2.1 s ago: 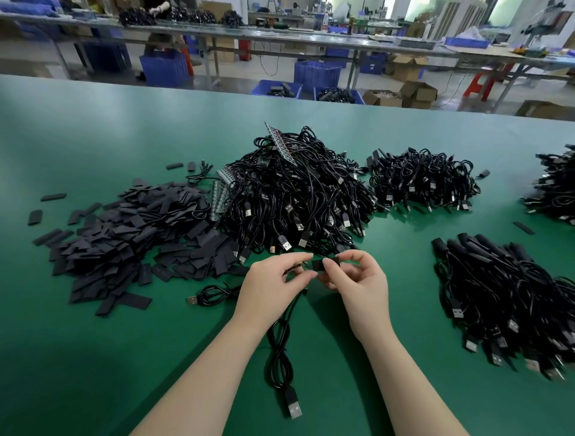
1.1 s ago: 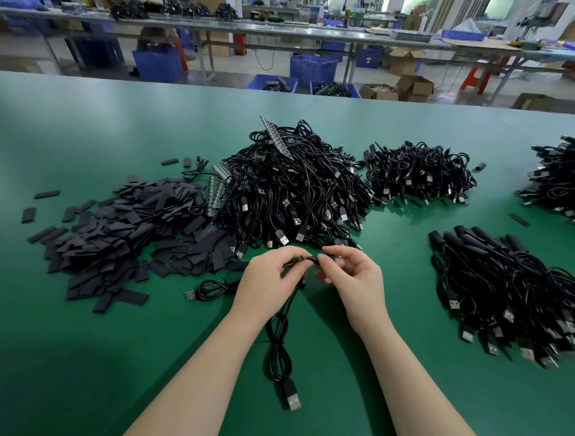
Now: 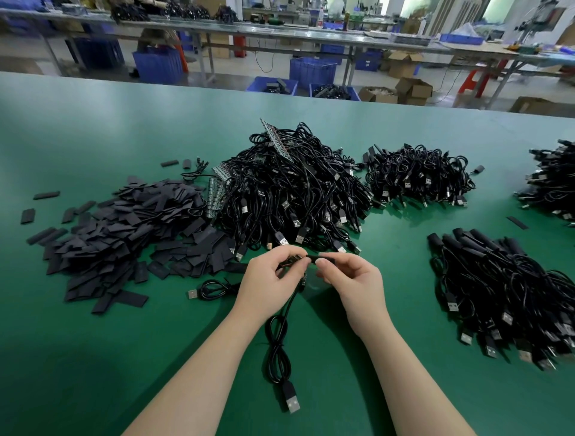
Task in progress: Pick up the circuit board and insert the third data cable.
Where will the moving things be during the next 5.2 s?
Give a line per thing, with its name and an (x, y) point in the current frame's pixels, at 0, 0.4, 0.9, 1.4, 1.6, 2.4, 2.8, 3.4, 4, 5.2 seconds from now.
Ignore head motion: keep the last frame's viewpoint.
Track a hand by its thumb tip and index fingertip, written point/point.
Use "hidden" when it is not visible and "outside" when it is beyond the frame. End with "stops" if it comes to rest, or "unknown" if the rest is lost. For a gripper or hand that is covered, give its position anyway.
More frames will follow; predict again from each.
left hand: (307, 259)/(312, 256) (310, 260)/(314, 250) (303, 261)/(305, 244) (306, 264)/(308, 249) (303, 264)/(308, 249) (311, 266)/(320, 257) (313, 269)/(320, 252) (311, 267)/(316, 255) stops

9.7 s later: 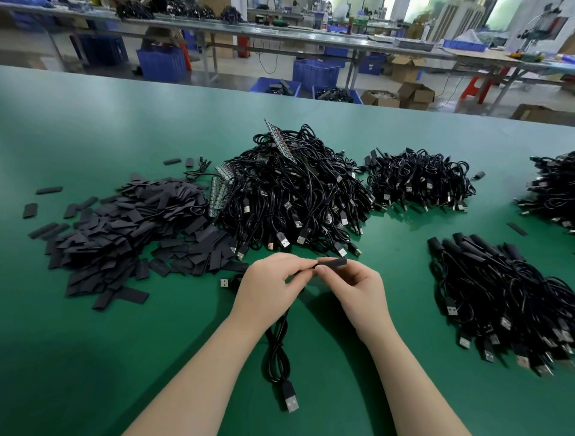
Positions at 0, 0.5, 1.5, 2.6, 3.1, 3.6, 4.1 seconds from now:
black bundled USB cable: (235, 284) (236, 286) (232, 289) (232, 289) (235, 290) (324, 263) (488, 195)
flat black sleeve: (333, 263) (335, 262) (322, 253) (316, 254) (331, 253) (348, 252) (482, 171)
left hand: (310, 270)/(315, 258) (310, 269)/(315, 256) (306, 263)/(307, 249) (303, 264)/(305, 251) (310, 268)/(319, 246) (310, 267)/(313, 243) (285, 242)/(295, 243)
right hand: (315, 267)/(316, 262) (316, 266)/(315, 264) (326, 260)/(337, 236) (314, 266)/(328, 237) (317, 262)/(313, 271) (313, 265)/(309, 268) (489, 203)/(483, 209)

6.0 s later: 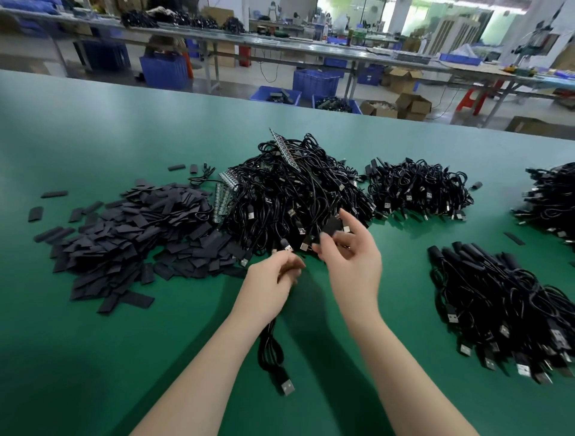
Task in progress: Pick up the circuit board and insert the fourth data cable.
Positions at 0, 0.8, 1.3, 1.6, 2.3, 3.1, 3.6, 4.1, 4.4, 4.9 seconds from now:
flat black sleeve: (332, 227) (326, 270) (332, 270) (333, 270) (340, 266) (334, 267) (337, 267) (334, 270) (336, 268) (339, 267)
left hand: (294, 270)/(305, 266) (314, 279)/(318, 264) (318, 279)/(322, 275) (318, 281)/(318, 251) (309, 275)/(318, 263) (310, 274)/(325, 264) (321, 278)/(327, 265) (324, 284)/(328, 266) (322, 281)/(322, 273) (322, 283)/(324, 272)
right hand: (324, 235)/(337, 212) (319, 275)/(321, 263) (321, 276)/(326, 271) (330, 270)/(334, 272) (335, 266)/(339, 268) (330, 268)/(334, 267) (334, 267)/(337, 265) (332, 273)/(335, 272) (329, 270)/(334, 269) (336, 268)/(336, 267)

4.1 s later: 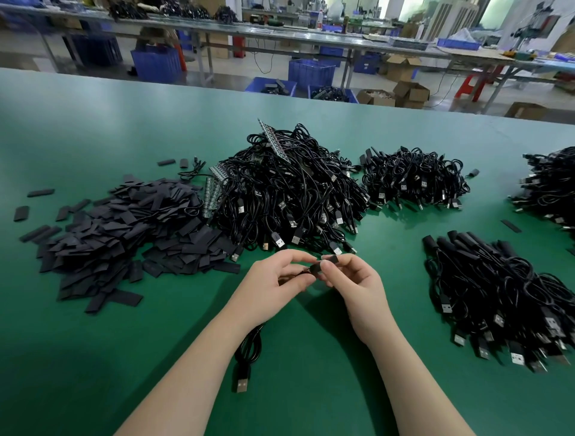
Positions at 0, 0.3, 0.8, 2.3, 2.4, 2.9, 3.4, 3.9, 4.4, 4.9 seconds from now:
black bundled USB cable: (251, 339) (256, 337) (259, 337) (260, 337) (260, 338) (258, 335) (259, 333) (260, 334) (262, 338) (263, 339)
right hand: (322, 266)/(325, 265) (319, 263)/(324, 262) (326, 261)/(326, 260) (324, 258)/(325, 254) (326, 259)/(324, 251) (328, 259)/(326, 251) (329, 262)/(328, 244) (325, 263)/(322, 251) (323, 266)/(323, 258) (318, 266)/(314, 270)

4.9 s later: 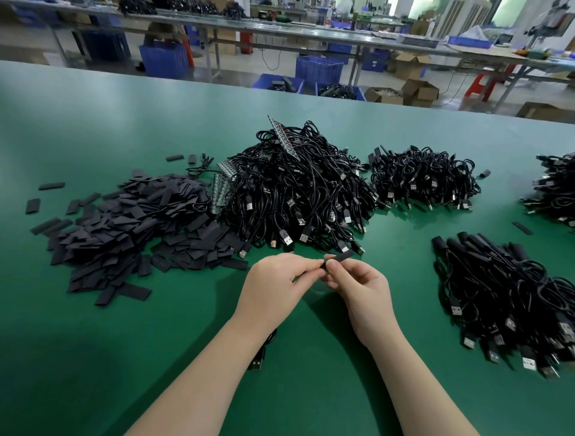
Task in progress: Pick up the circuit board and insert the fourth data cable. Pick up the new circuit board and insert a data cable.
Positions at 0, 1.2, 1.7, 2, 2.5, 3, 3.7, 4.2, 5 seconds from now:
black bundled USB cable: (270, 336) (269, 334) (273, 336) (332, 289) hidden hidden hidden hidden hidden
flat black sleeve: (339, 259) (326, 256) (335, 251) (398, 239) (486, 242) hidden hidden hidden hidden
circuit board strip with attached black cables: (284, 138) (284, 138) (284, 138) (284, 138) (284, 138) (282, 135) (362, 69) (441, 118) (289, 291)
left hand: (321, 270)/(325, 262) (315, 269)/(317, 252) (314, 272)/(326, 249) (314, 262)/(319, 236) (293, 254)/(307, 242) (292, 254)/(308, 246) (293, 254)/(309, 249) (294, 253)/(309, 241) (301, 258)/(298, 259)
right hand: (327, 264)/(323, 269) (323, 265)/(331, 235) (318, 265)/(312, 268) (386, 245)/(371, 245) (507, 257)/(507, 264) (287, 146)/(298, 130) (394, 65)/(390, 76) (488, 102)/(480, 109) (252, 305)/(260, 292)

